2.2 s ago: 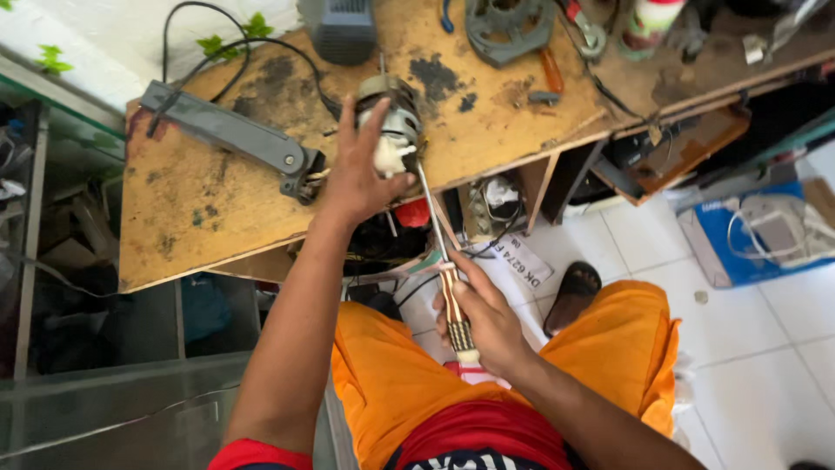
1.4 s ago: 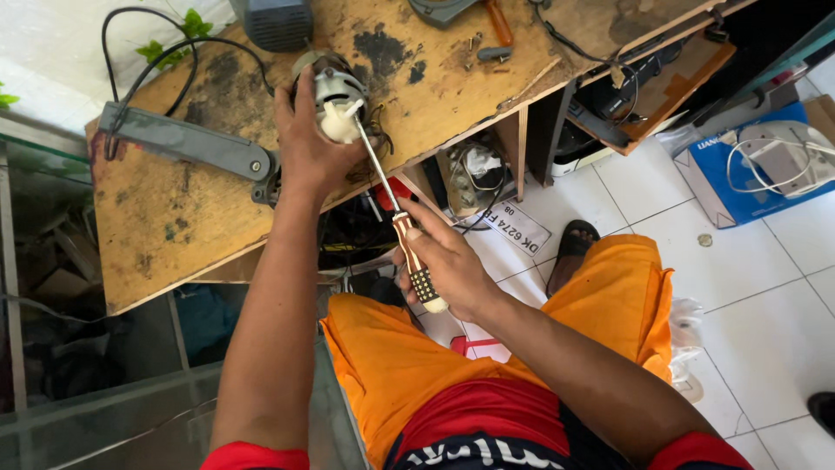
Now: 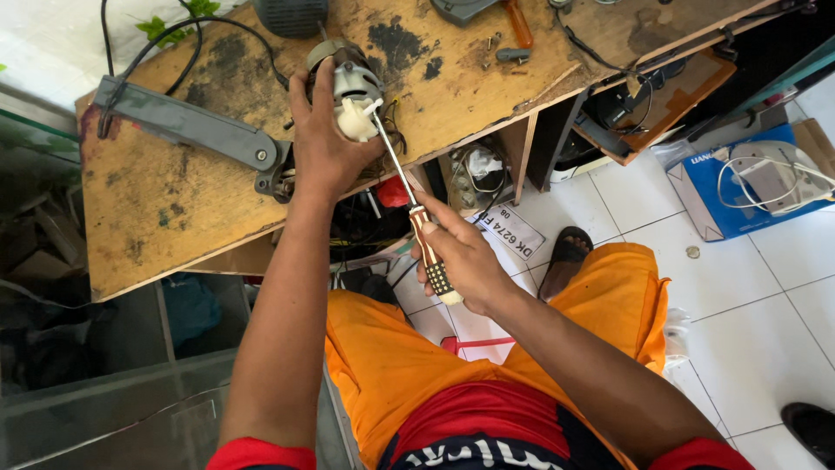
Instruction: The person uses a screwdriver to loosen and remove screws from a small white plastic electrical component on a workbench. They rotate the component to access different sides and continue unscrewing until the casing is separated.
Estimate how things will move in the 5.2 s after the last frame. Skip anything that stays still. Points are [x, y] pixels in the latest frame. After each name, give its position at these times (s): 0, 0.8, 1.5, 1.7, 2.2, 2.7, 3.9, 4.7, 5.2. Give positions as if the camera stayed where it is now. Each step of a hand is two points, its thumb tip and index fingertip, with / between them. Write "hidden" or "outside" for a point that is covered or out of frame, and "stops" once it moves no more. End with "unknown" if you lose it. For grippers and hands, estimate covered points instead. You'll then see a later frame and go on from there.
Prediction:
screwdriver with brown and cream handle: [417, 213] [419, 214] [424, 223] [426, 225] [426, 222] [425, 225] [428, 226] stops
left hand: [382, 141]/[327, 61] [382, 144]/[332, 65] [384, 145]/[337, 75] stops
right hand: [427, 225]/[415, 187] [431, 227]/[420, 199] [432, 235]/[429, 203] [433, 235]/[431, 205] [433, 234]/[432, 204] [433, 235]/[431, 205] [436, 239]/[434, 208] [440, 239]/[437, 207] [442, 236]/[439, 206]

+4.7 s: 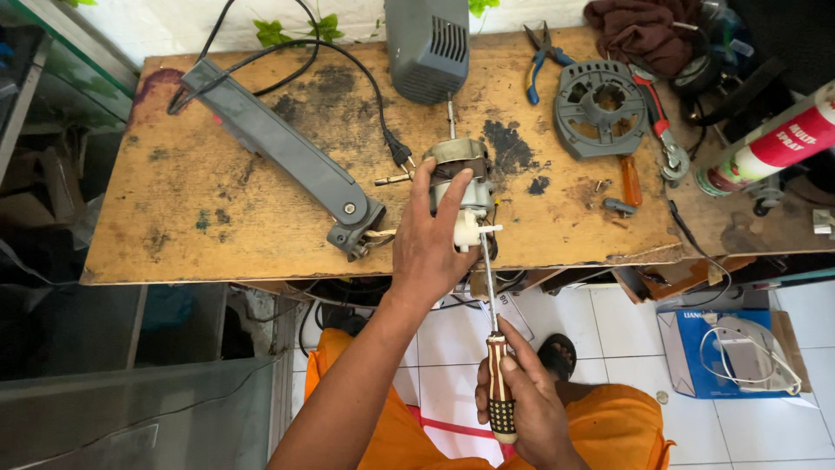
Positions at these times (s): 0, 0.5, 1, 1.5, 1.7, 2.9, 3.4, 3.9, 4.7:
screwdriver with brown and cream handle: [496, 338] [497, 336] [498, 337] [501, 337] [509, 332] [518, 326] [523, 336] [518, 328] [526, 319]
fan motor with white plastic gearbox: [466, 191] [464, 191] [465, 190] [463, 189] [466, 192] [459, 186] [463, 183] [473, 180] [478, 179]
left hand: [475, 244]/[467, 174] [477, 246]/[466, 174] [476, 245]/[468, 176] [479, 240]/[469, 175] [478, 241]/[466, 174] [519, 273]/[518, 299] [466, 127]/[433, 97] [484, 134]/[451, 123] [491, 136]/[459, 128]
right hand: [505, 360]/[502, 319] [507, 357]/[504, 318] [503, 356]/[507, 315] [501, 344]/[500, 303] [504, 341]/[507, 297] [557, 394]/[531, 341] [546, 392]/[548, 347] [543, 394]/[546, 344] [554, 380]/[553, 332]

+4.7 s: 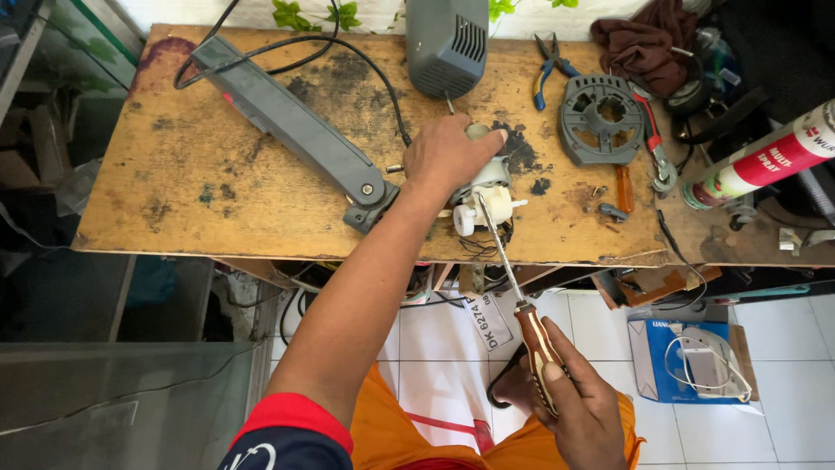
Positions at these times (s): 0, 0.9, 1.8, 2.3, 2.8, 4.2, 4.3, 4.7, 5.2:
screwdriver with brown and cream handle: [523, 308] [535, 306] [539, 308] [548, 297] [565, 289] [544, 292] [548, 289] stops
left hand: [504, 132]/[470, 124] [511, 134]/[473, 116] [508, 136]/[472, 117] [504, 130]/[469, 117] [500, 129]/[465, 117] [500, 124]/[463, 116] [499, 127]/[464, 117] [498, 126]/[466, 123] [493, 120]/[455, 108]
right hand: [547, 365]/[547, 322] [547, 355]/[549, 308] [548, 351]/[552, 311] [623, 332]/[585, 311] [648, 367]/[635, 338] [594, 341]/[574, 316] [595, 329]/[579, 311] [583, 350]/[603, 329] [571, 352]/[594, 319]

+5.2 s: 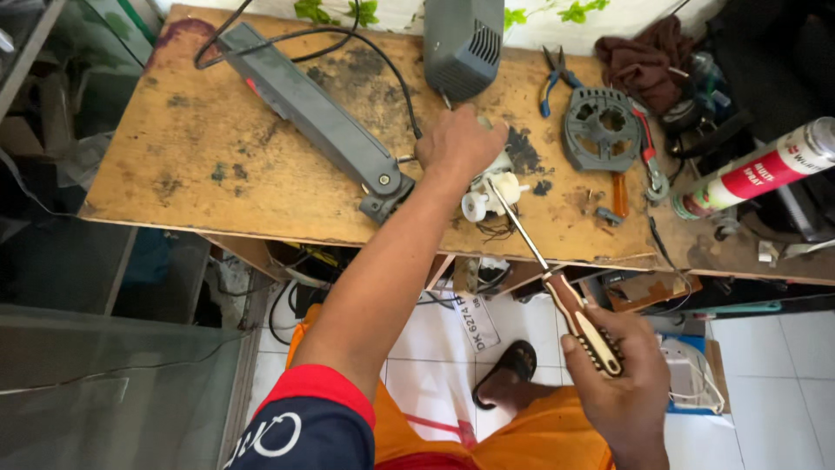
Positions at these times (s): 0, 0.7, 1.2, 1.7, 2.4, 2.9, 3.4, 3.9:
screwdriver with brown and cream handle: [551, 277] [550, 278] [564, 271] [553, 270] [547, 262] [543, 245] [533, 272] [548, 279]
left hand: [505, 121]/[469, 109] [506, 122]/[470, 115] [505, 124]/[472, 120] [501, 127]/[473, 126] [500, 129]/[473, 126] [502, 125]/[473, 124] [494, 213]/[510, 202] [501, 205]/[507, 202]
right hand: [569, 341]/[592, 311] [592, 317]/[585, 287] [581, 296]/[592, 272] [548, 279]/[556, 276] [527, 257]/[550, 272] [541, 256]/[551, 265] [514, 255]/[532, 262] [600, 327]/[562, 294]

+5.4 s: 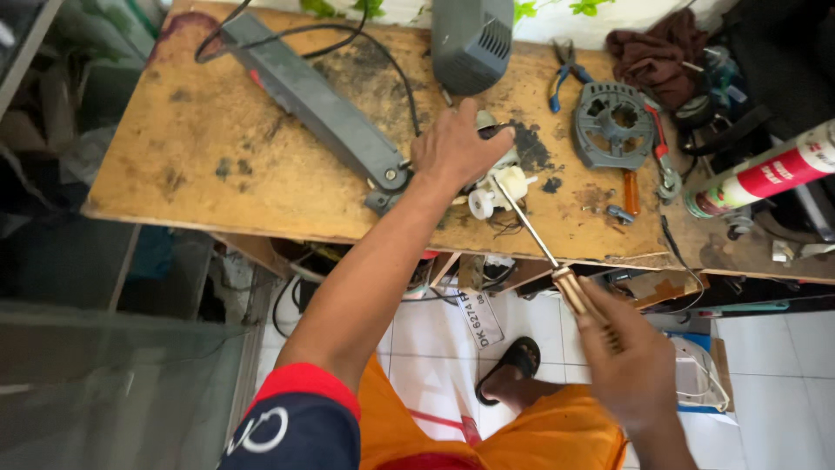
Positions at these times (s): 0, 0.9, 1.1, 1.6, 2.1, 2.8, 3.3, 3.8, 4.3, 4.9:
screwdriver with brown and cream handle: [561, 273] [554, 276] [556, 274] [563, 271] [556, 274] [564, 268] [557, 267] [549, 273] [548, 275] [547, 283]
left hand: [510, 131]/[476, 116] [510, 133]/[477, 106] [509, 133]/[472, 107] [512, 130]/[481, 112] [506, 135]/[470, 105] [505, 133]/[471, 100] [504, 133]/[468, 99] [504, 134]/[471, 107] [504, 131]/[471, 123] [508, 130]/[471, 106]
right hand: [582, 323]/[585, 280] [576, 333]/[585, 291] [585, 323]/[589, 297] [577, 316]/[585, 279] [601, 309]/[572, 288] [626, 305]/[594, 290] [617, 319]/[591, 299] [591, 306]/[585, 279] [568, 306]/[579, 274] [563, 332]/[551, 284]

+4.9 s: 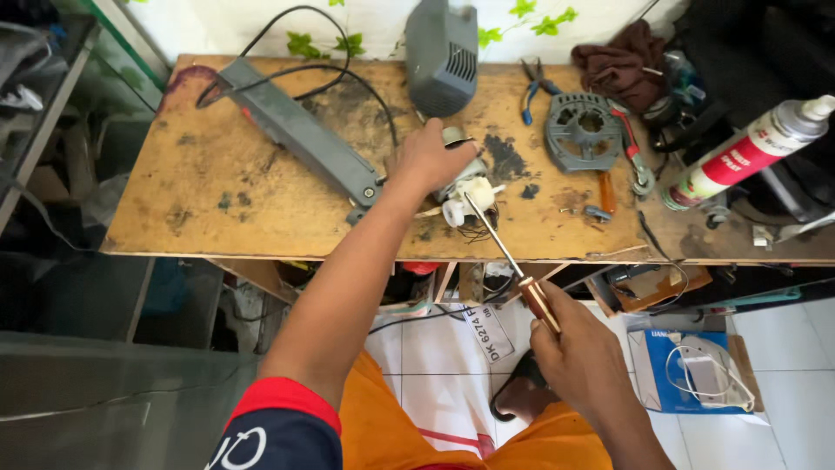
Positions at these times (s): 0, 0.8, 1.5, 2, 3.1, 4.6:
screwdriver with brown and cream handle: [526, 282] [528, 313] [500, 312] [506, 316] [508, 310] [518, 298]
left hand: [475, 143]/[443, 125] [495, 160]/[468, 141] [484, 169]/[456, 148] [482, 169]/[454, 147] [481, 167]/[454, 151] [481, 169]/[445, 134]
right hand: [544, 327]/[531, 282] [537, 355]/[536, 320] [510, 347]/[506, 316] [517, 352]/[509, 322] [518, 346]/[511, 314] [537, 318]/[519, 302]

